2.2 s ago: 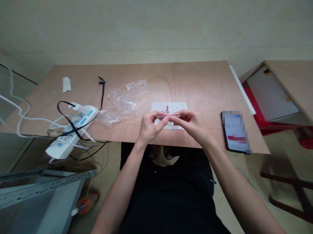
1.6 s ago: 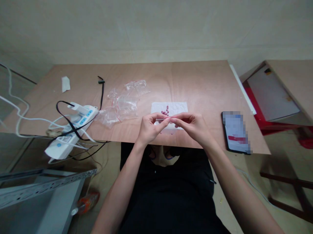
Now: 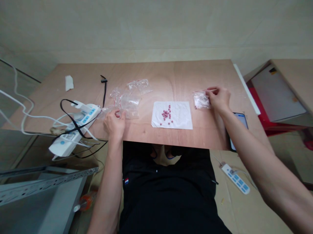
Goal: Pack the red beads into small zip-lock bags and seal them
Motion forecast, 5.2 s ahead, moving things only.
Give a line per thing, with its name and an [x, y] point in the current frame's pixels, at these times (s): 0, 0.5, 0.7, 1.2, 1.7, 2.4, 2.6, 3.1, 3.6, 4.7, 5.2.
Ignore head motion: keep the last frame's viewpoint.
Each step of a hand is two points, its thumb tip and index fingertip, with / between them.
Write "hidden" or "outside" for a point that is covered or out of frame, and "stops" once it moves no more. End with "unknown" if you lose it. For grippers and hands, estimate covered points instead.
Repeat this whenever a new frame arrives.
small clear zip-lock bag: [108, 115] [110, 112] [118, 109] [160, 117] [147, 118] [145, 116] [143, 116] [143, 117] [143, 118] [160, 120] [169, 121]
pinch of red beads: hidden hidden hidden hidden hidden [169, 122] [166, 120] [161, 122] [161, 122] [164, 116] [173, 131]
left hand: [124, 113]/[119, 111] [123, 112]/[120, 113] [135, 110]/[131, 111] [141, 110]/[135, 108] [161, 114]/[151, 114] [151, 116]/[145, 111] [150, 116]/[143, 111] [150, 117]/[144, 112] [152, 118]/[145, 113] [171, 119]/[162, 109] [166, 110]/[163, 112]

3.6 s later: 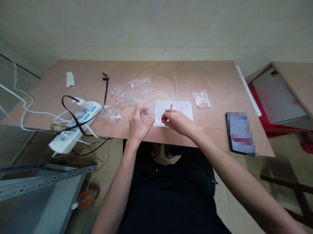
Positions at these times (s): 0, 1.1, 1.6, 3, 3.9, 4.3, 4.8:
small clear zip-lock bag: [147, 116] [166, 118] [177, 118] [182, 119] [183, 119] [204, 99] [203, 99]
pinch of red beads: [164, 120] [168, 114] [177, 129] [175, 128] [181, 127] [200, 111] hidden
left hand: [154, 116]/[148, 111] [175, 118]/[166, 107] [171, 108]/[167, 110] [176, 113]/[174, 114] [178, 115]/[175, 118] [126, 105]/[131, 108] [118, 116]/[112, 114]
right hand: [165, 119]/[164, 122] [170, 113]/[172, 115] [178, 110]/[178, 110] [181, 114]/[181, 111] [183, 114]/[182, 117] [205, 91]/[205, 88] [205, 89]/[207, 84]

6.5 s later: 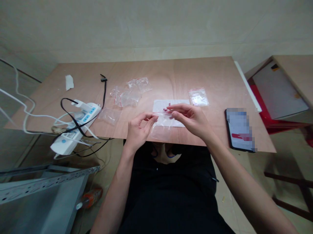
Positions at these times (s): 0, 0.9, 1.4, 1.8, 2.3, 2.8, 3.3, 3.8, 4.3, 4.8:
small clear zip-lock bag: [162, 125] [163, 122] [153, 124] [152, 123] [155, 121] [156, 121] [162, 125] [163, 126] [164, 128] [166, 127]
pinch of red beads: hidden hidden [167, 115] [170, 111] [159, 117] [162, 124] [166, 132] [165, 135] [165, 137] [170, 134]
left hand: [158, 118]/[157, 120] [177, 136]/[166, 109] [162, 124]/[157, 119] [161, 123]/[156, 119] [164, 123]/[159, 118] [168, 125]/[161, 117] [162, 118]/[160, 118] [161, 118]/[160, 120] [163, 120]/[160, 121] [163, 120]/[163, 121]
right hand: [168, 115]/[165, 113] [165, 127]/[163, 122] [169, 117]/[168, 112] [171, 111]/[168, 113] [161, 115]/[160, 118] [156, 125]/[158, 127] [165, 121]/[165, 122] [163, 123]/[168, 108] [164, 124]/[167, 109] [166, 123]/[168, 122]

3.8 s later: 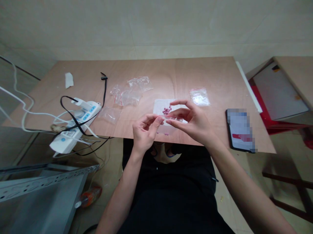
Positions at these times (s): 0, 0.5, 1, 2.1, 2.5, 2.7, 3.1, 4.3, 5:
small clear zip-lock bag: [166, 126] [167, 128] [169, 126] [168, 128] [169, 130] [168, 132] [172, 128] [198, 94] [198, 94]
small clear zip-lock bag: [109, 115] [109, 115] [109, 115] [109, 115] [109, 115] [109, 115] [109, 115] [107, 114] [117, 109]
pinch of red beads: [167, 135] [167, 136] [171, 134] [170, 135] [172, 135] [173, 134] [176, 134] [194, 106] hidden
left hand: [163, 118]/[162, 119] [165, 119]/[162, 121] [165, 120]/[165, 120] [168, 124]/[167, 123] [169, 126]/[167, 125] [170, 126]/[169, 126] [169, 123]/[168, 124] [113, 116]/[99, 115] [124, 116]/[120, 117]
right hand: [166, 122]/[171, 107] [167, 123]/[169, 108] [168, 122]/[170, 121] [170, 125]/[172, 126] [169, 126]/[170, 128] [168, 127]/[169, 128] [175, 122]/[174, 123] [204, 90]/[207, 82] [182, 103]/[178, 99]

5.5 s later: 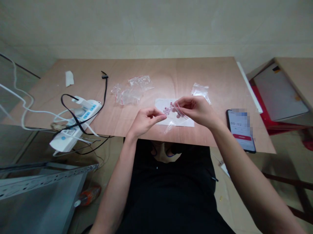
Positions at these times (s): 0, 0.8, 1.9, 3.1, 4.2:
small clear zip-lock bag: [171, 118] [166, 114] [158, 112] [167, 119] [168, 120]
pinch of red beads: hidden hidden [169, 101] [164, 126] [164, 127]
left hand: [167, 117]/[163, 118] [175, 117]/[169, 110] [166, 116]/[160, 110] [163, 111]/[161, 112] [168, 114]/[166, 117]
right hand: [172, 110]/[174, 108] [171, 108]/[173, 107] [169, 102]/[166, 103] [169, 113]/[172, 104] [169, 117]/[170, 118]

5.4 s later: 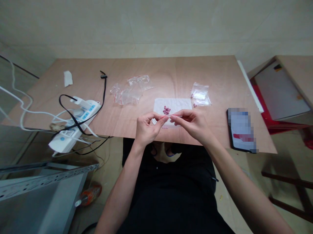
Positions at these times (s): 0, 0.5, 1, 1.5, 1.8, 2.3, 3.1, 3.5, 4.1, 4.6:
small clear zip-lock bag: [169, 122] [190, 102] [196, 97] stops
small clear zip-lock bag: [129, 96] [129, 96] [126, 96] [129, 99] [165, 111] [175, 115] [154, 117] [148, 117] [131, 114] [133, 115]
left hand: [169, 117]/[167, 119] [153, 110]/[150, 111] [123, 93]/[122, 101] [140, 98]/[136, 100] [168, 115]/[165, 115] [170, 117]/[167, 112] [166, 124]/[152, 114] [159, 121]/[149, 113] [140, 117]/[132, 112] [139, 116]/[137, 113]
right hand: [170, 118]/[171, 121] [196, 95]/[193, 93] [202, 93]/[207, 82] [196, 95]/[194, 90] [170, 110]/[172, 106] [171, 119]/[174, 117] [170, 112]/[165, 111] [169, 107]/[167, 110] [171, 106]/[169, 107] [172, 104]/[170, 105]

